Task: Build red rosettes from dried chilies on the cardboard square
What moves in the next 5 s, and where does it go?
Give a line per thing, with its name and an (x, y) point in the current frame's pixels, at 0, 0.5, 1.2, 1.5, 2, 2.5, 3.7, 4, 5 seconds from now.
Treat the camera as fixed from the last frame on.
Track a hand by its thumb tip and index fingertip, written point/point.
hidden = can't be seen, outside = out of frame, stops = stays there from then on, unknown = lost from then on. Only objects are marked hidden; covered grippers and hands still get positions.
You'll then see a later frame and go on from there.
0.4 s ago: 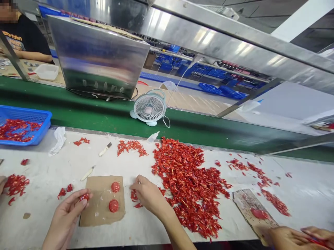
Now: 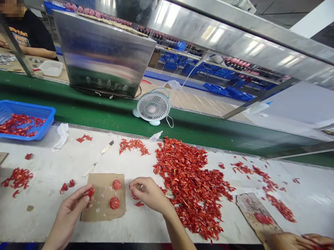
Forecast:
red chili rosette: (90, 192) (91, 194) (101, 195) (107, 196) (108, 197) (109, 197) hidden hidden hidden
red chili rosette: (64, 187) (64, 187) (64, 187) (64, 187) (64, 187) (64, 187) (77, 196) (81, 194) (88, 196)
single red chili piece: (131, 187) (120, 184) (116, 189) (112, 194) (111, 195) hidden hidden hidden hidden
single red chili piece: hidden hidden hidden hidden hidden hidden (133, 184) (133, 183) (123, 186)
left hand: (91, 196)/(92, 185) (89, 198)/(90, 189) (98, 199)/(100, 190) (105, 201)/(107, 193) (106, 201)/(106, 193) (106, 205)/(109, 198) (77, 194)/(77, 190) (82, 196)/(82, 191) (87, 199)/(89, 195)
right hand: (132, 188)/(130, 191) (120, 182)/(121, 186) (118, 185)/(118, 191) (114, 191)/(115, 197) (113, 195)/(110, 198) (111, 198)/(112, 195) (134, 186)/(134, 186) (135, 184)/(134, 185) (123, 185)/(124, 190)

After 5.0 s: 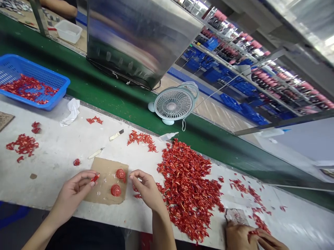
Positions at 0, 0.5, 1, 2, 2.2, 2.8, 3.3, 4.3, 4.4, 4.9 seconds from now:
red chili rosette: (95, 178) (95, 179) (96, 180) (97, 180) (97, 180) (112, 188) (120, 190) (153, 185) hidden hidden
single red chili piece: (130, 176) (118, 184) (120, 187) (125, 173) (124, 173) (125, 186) (123, 187) hidden hidden hidden
left hand: (93, 181)/(94, 177) (93, 182)/(95, 178) (95, 182)/(97, 178) (96, 183)/(98, 180) (96, 183)/(97, 179) (110, 190)/(112, 181) (115, 195)/(117, 188) (96, 174)/(97, 163) (85, 165)/(81, 153) (82, 164)/(80, 158)
right hand: (131, 175)/(130, 180) (126, 187)/(119, 184) (127, 190)/(123, 190) (127, 174)/(126, 178) (125, 173)/(125, 177) (127, 183)/(127, 188) (124, 186)/(122, 190) (153, 184)/(161, 183) (170, 184)/(181, 184) (149, 191)/(145, 188)

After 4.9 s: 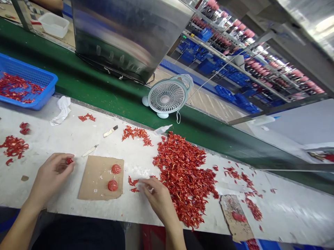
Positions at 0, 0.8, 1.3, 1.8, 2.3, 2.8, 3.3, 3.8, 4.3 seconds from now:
red chili rosette: (69, 160) (89, 179) (90, 178) (93, 179) (93, 180) (96, 182) (99, 178) (100, 178) (105, 185)
single red chili piece: hidden (144, 187) (124, 169) (122, 168) (119, 169) (119, 173) (124, 169) (124, 169) (111, 182)
left hand: (74, 163)/(73, 157) (91, 181)/(93, 175) (93, 181)/(95, 175) (96, 180)/(98, 176) (97, 182)/(99, 177) (96, 179)/(99, 178) (97, 179)/(101, 173) (97, 182)/(100, 174) (103, 188)/(104, 181)
right hand: (145, 185)/(140, 182) (146, 191)/(144, 191) (127, 170)/(125, 173) (123, 168)/(123, 172) (120, 169)/(119, 173) (123, 171)/(123, 178) (125, 169)/(124, 174) (126, 169)/(124, 173) (114, 182)/(112, 186)

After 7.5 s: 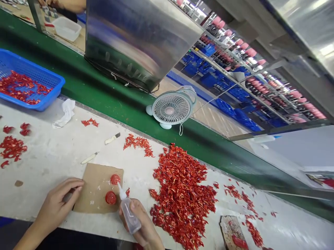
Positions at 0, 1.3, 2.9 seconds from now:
small translucent glue bottle: (129, 212) (129, 211) (141, 209)
right hand: (133, 201)/(126, 210) (131, 201)/(129, 210) (145, 211)/(137, 200)

